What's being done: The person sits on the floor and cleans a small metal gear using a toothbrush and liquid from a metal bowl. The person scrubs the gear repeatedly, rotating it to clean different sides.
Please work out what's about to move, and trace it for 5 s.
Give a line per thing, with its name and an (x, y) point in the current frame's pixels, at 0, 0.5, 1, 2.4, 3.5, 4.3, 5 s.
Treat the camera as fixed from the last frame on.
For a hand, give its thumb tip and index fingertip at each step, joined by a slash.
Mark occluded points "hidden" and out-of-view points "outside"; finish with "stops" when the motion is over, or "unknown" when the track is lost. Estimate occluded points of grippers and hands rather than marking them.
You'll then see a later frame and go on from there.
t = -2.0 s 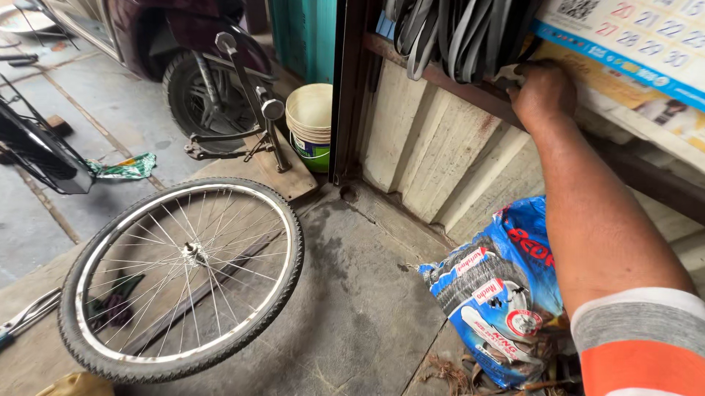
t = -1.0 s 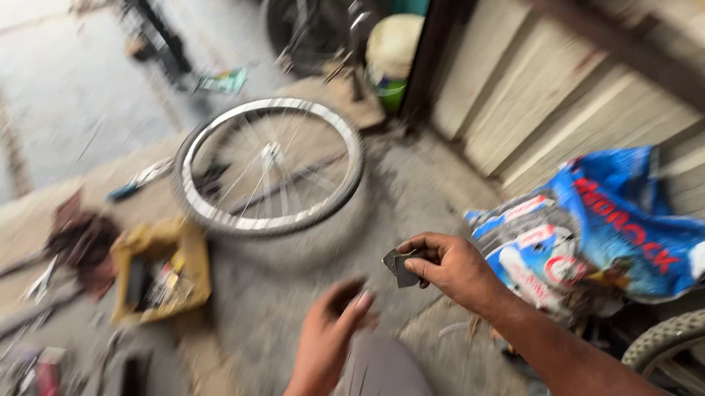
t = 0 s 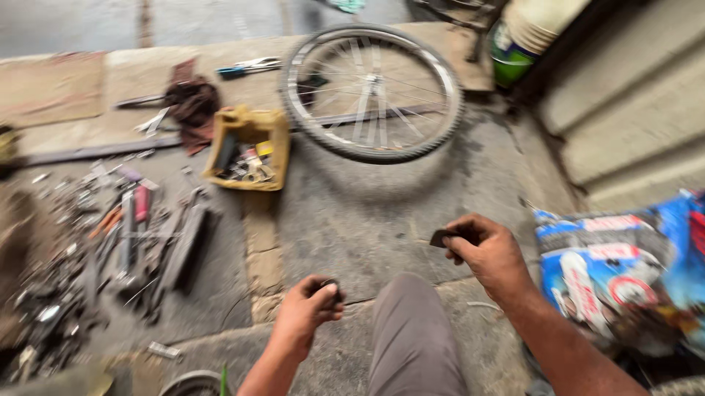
small sandpaper piece, dark with yellow back: (332, 291) (286, 374) hidden outside hidden (312, 316) (312, 316)
dark square sandpaper piece: (442, 239) (308, 290) (112, 298) hidden hidden hidden hidden
left hand: (330, 288)/(333, 285) outside outside outside outside outside (215, 385)/(201, 389)
right hand: (445, 239)/(443, 229) (309, 292)/(306, 289) (120, 300)/(129, 295) outside (236, 360)/(221, 355) (255, 377)/(250, 377) (253, 375)/(251, 374)

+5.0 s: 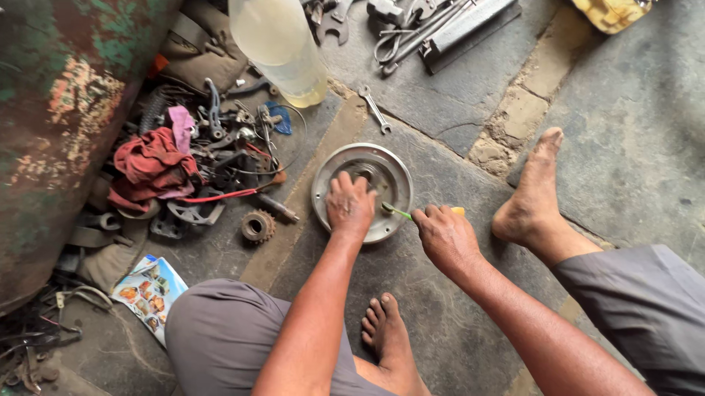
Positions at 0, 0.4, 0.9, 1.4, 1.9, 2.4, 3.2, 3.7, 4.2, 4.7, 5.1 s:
small metal gear: (365, 178) (365, 176) (363, 177) (347, 199) (354, 209) (357, 207) (350, 201) (347, 222) (346, 198) (338, 195) (349, 201)
green toothbrush: (403, 213) (405, 210) (395, 207) (398, 194) (376, 210) (384, 202) (374, 210) (365, 250) (370, 210) (365, 219) (368, 210)
left hand: (374, 196)/(362, 188) (369, 196)/(362, 188) (368, 192)/(358, 189) (327, 191)/(338, 184) (349, 210)/(355, 189) (352, 205)/(356, 187) (335, 186)/(344, 179) (329, 201)/(339, 195) (329, 189)/(334, 181) stops
right hand: (425, 224)/(423, 221) (425, 223)/(418, 216) (420, 223)/(409, 209) (402, 214)/(399, 200) (396, 220)/(391, 208) (397, 217)/(393, 203) (391, 228)/(380, 211) (378, 275)/(368, 250) (380, 233)/(372, 213) (378, 237)/(373, 216) (376, 238)/(369, 219)

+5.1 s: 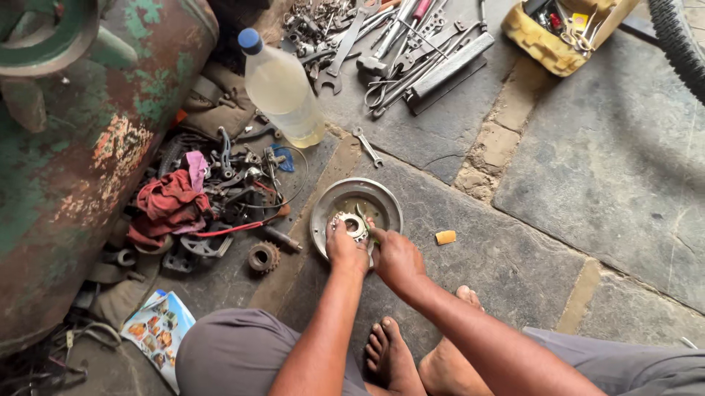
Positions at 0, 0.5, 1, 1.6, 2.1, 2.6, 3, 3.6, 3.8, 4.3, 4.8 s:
small metal gear: (351, 227) (349, 232) (348, 225) (343, 220) (336, 227) (345, 227) (346, 223) (330, 225) (347, 232) stops
green toothbrush: (369, 228) (367, 230) (377, 238) (369, 237) (379, 213) (375, 243) (366, 227) (354, 243) (379, 222) (378, 237) (366, 225)
left hand: (334, 216)/(335, 208) (335, 222)/(332, 215) (343, 217)/(338, 211) (335, 216)/(334, 209) (334, 221)/(329, 217) (336, 216)/(340, 212) (331, 216)/(326, 211) (327, 220)/(322, 215) (336, 224)/(330, 219) stops
right hand: (377, 253)/(370, 237) (381, 246)/(373, 234) (386, 251)/(381, 233) (383, 255)/(374, 234) (391, 228)/(378, 219) (389, 252)/(379, 235) (374, 255)/(368, 239) (373, 259)/(365, 244) (380, 235)/(373, 224) (383, 251)/(374, 235) (375, 256)/(366, 239)

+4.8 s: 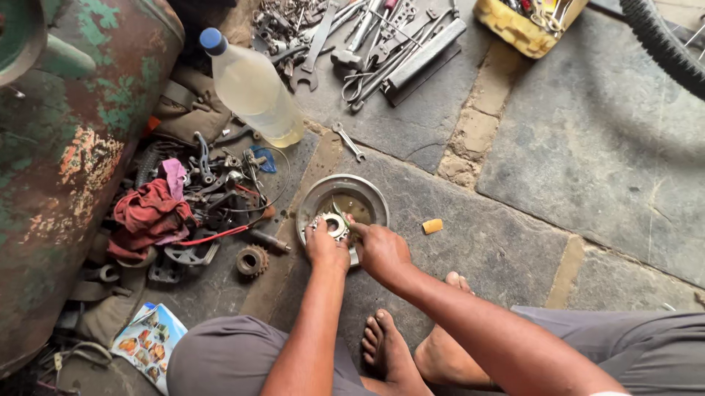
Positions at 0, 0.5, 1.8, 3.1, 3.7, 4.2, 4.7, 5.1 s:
small metal gear: (333, 227) (330, 229) (328, 222) (334, 220) (314, 221) (335, 221) (335, 223) (331, 216)
green toothbrush: (349, 222) (349, 227) (348, 228) (350, 222) (341, 245) (349, 224) (348, 226) (357, 220)
left hand: (318, 219)/(314, 214) (315, 220)/(311, 215) (314, 215)/(313, 209) (318, 213)/(318, 205) (310, 216)/(308, 209) (337, 228)/(328, 208) (335, 227)/(327, 206) (333, 221)/(322, 205)
right hand: (361, 253)/(351, 237) (359, 256)/(351, 242) (356, 251)/(350, 233) (361, 243)/(352, 226) (360, 252)/(349, 236) (361, 240)/(354, 225) stops

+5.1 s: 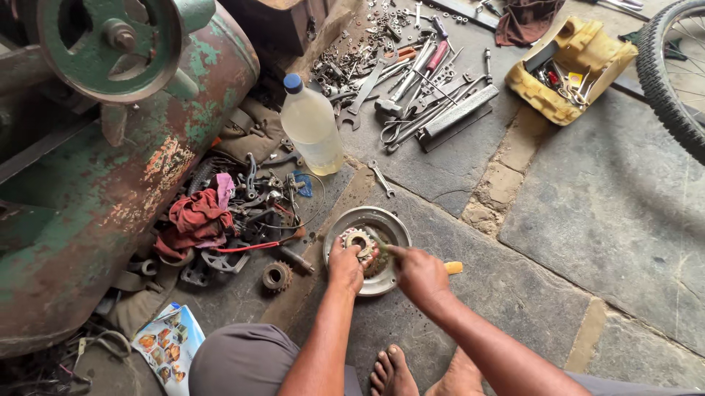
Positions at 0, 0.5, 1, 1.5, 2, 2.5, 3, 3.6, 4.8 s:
green toothbrush: (384, 249) (385, 257) (384, 251) (393, 253) (370, 272) (367, 271) (370, 270) (374, 270) (378, 253)
left hand: (359, 249)/(349, 232) (353, 247)/(348, 233) (350, 242)/(348, 232) (346, 244)/(345, 235) (327, 234)/(353, 232) (322, 233)/(356, 231) (316, 232)/(350, 227) (312, 232)/(353, 229) (328, 232)/(346, 238)
right hand: (390, 264)/(385, 251) (393, 276)/(384, 261) (392, 275)/(384, 259) (401, 263)/(391, 250) (378, 281)/(367, 265) (379, 272)/(370, 262) (378, 278)/(367, 263) (393, 282)/(380, 264) (396, 268)/(384, 254)

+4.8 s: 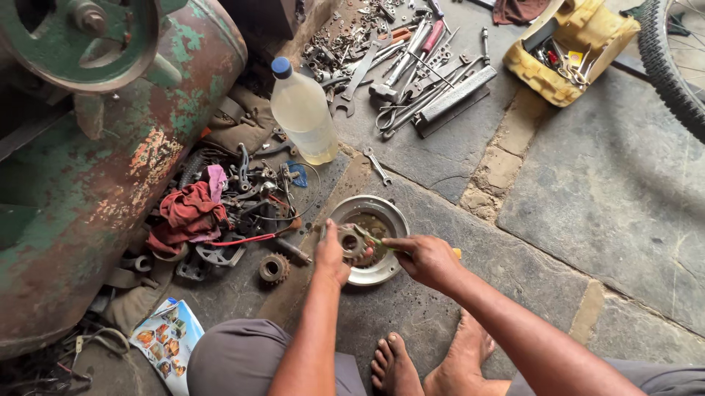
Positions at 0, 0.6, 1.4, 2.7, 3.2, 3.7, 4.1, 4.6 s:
green toothbrush: (377, 241) (397, 234) (373, 237) (374, 238) (365, 235) (367, 242) (364, 253) (367, 263)
left hand: (327, 220)/(345, 225) (331, 219)/(349, 219) (351, 244)/(359, 225) (343, 229)/(351, 223) (334, 227)/(345, 218) (331, 230)/(336, 221) (331, 231)/(331, 222) (328, 231)/(327, 226)
right hand: (396, 255)/(383, 241) (407, 242)/(398, 235) (394, 251)/(384, 236) (384, 253)/(378, 240) (376, 257)/(369, 240) (373, 258)/(367, 244) (375, 265)/(368, 247) (375, 271)/(366, 254)

